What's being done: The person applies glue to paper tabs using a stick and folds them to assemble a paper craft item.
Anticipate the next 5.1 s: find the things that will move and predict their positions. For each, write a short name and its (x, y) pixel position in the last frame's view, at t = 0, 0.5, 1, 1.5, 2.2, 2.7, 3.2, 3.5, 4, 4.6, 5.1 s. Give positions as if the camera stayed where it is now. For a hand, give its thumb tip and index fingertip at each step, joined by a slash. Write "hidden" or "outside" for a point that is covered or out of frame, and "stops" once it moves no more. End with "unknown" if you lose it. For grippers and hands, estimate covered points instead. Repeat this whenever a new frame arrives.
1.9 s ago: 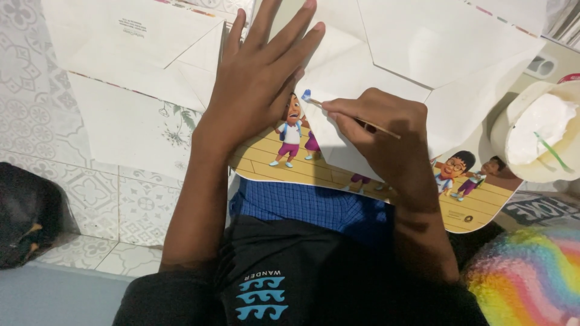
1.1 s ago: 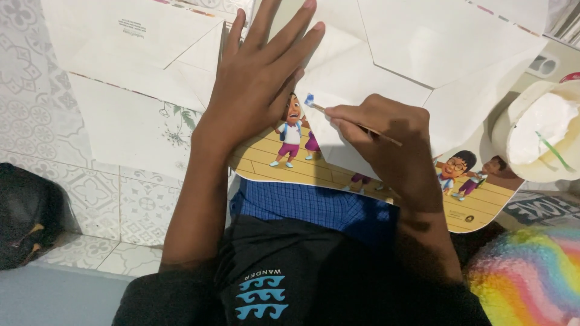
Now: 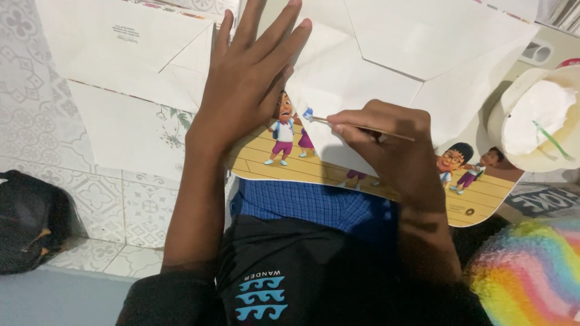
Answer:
wooden glue brush with blue tip: (361, 128) (365, 133) (365, 143) (360, 144) (365, 150) (353, 117) (340, 108) (341, 114) (337, 107) (341, 113) (363, 128)
right hand: (334, 131)/(332, 123) (339, 135)/(339, 132) (346, 145)/(340, 138) (340, 146)/(335, 139) (345, 152)/(341, 144) (333, 110)/(329, 111) (320, 108)/(314, 99) (322, 111)/(316, 107) (319, 104)/(311, 98) (322, 114)/(315, 105) (337, 133)/(333, 123)

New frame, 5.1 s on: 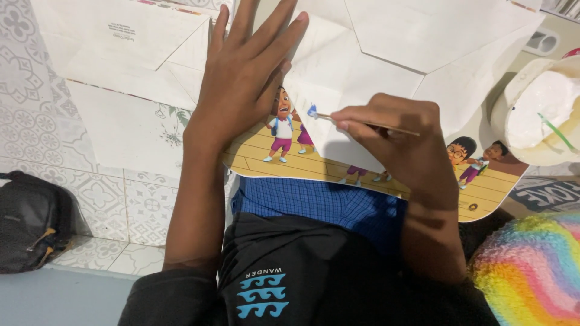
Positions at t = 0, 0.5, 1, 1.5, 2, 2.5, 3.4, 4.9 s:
wooden glue brush with blue tip: (365, 123) (370, 127) (367, 141) (369, 148) (579, 153) outside outside outside
white floral paper bag: (403, 57) (404, 59) (402, 61) (401, 61) (399, 63) (390, 63) (385, 54) (390, 54)
left hand: (283, 60)/(304, 19) (284, 59)/(305, 18) (283, 58)/(305, 18) (280, 58)/(304, 18) (282, 57)/(305, 12) (283, 47)/(306, 5) (279, 50)/(311, 1) (285, 47)/(311, 7)
right hand: (339, 128)/(334, 118) (343, 132)/(340, 125) (341, 146)/(336, 138) (344, 151)/(338, 143) (576, 171)/(565, 155) (571, 160)/outside outside (563, 156)/(577, 147)

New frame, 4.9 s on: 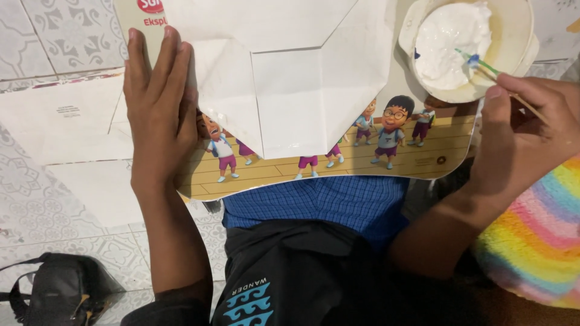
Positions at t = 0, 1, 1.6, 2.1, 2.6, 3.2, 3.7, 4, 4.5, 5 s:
wooden glue brush with blue tip: (512, 93) (496, 114) stops
white floral paper bag: (288, 56) (295, 65) (302, 69) (307, 72) (300, 51) stops
left hand: (191, 86)/(191, 46) (201, 98)/(200, 56) (211, 108)/(210, 70) (214, 122)/(229, 94) (237, 132)/(228, 99) (237, 122)/(222, 103) (231, 114)/(219, 103) (230, 113)/(219, 106) (270, 126)/(272, 80) (269, 123)/(266, 74)
right hand: (499, 92)/(507, 79) (472, 223)/(469, 168) (385, 186)/(358, 149) (385, 197)/(364, 155) (355, 148)/(355, 100) (295, 143)/(285, 118) (272, 132)/(273, 83) (269, 127)/(271, 77) (279, 132)/(276, 88) (286, 128)/(298, 75)

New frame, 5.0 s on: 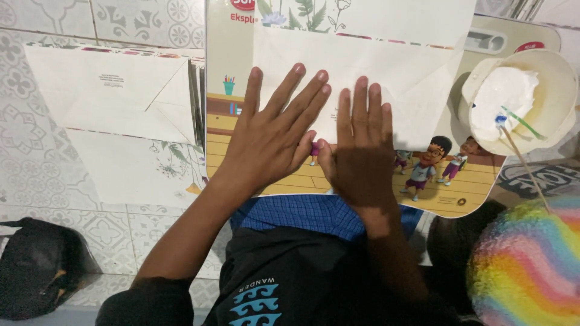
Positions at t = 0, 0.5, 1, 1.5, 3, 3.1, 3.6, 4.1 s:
left hand: (315, 132)/(325, 85) (326, 134)/(340, 74) (328, 126)/(323, 68) (330, 124)/(342, 76) (360, 135)/(384, 91) (368, 136)/(385, 90) stops
right hand: (323, 139)/(349, 92) (330, 133)/(357, 90) (334, 130)/(364, 87) (332, 133)/(353, 85) (362, 142)/(388, 101) (363, 143)/(389, 101) (385, 162)/(402, 130) (373, 158)/(398, 128)

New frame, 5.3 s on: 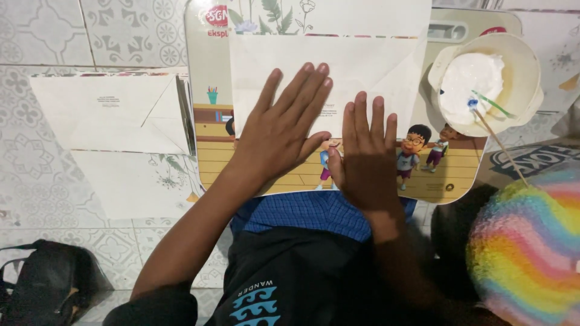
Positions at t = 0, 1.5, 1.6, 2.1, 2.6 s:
left hand: (331, 135)/(328, 81) (271, 161)/(259, 115) (266, 166)/(252, 120) (262, 176)/(238, 129) (295, 136)/(294, 91)
right hand: (332, 149)/(351, 106) (311, 131)/(309, 87) (312, 132)/(308, 87) (314, 131)/(309, 87) (317, 141)/(309, 94)

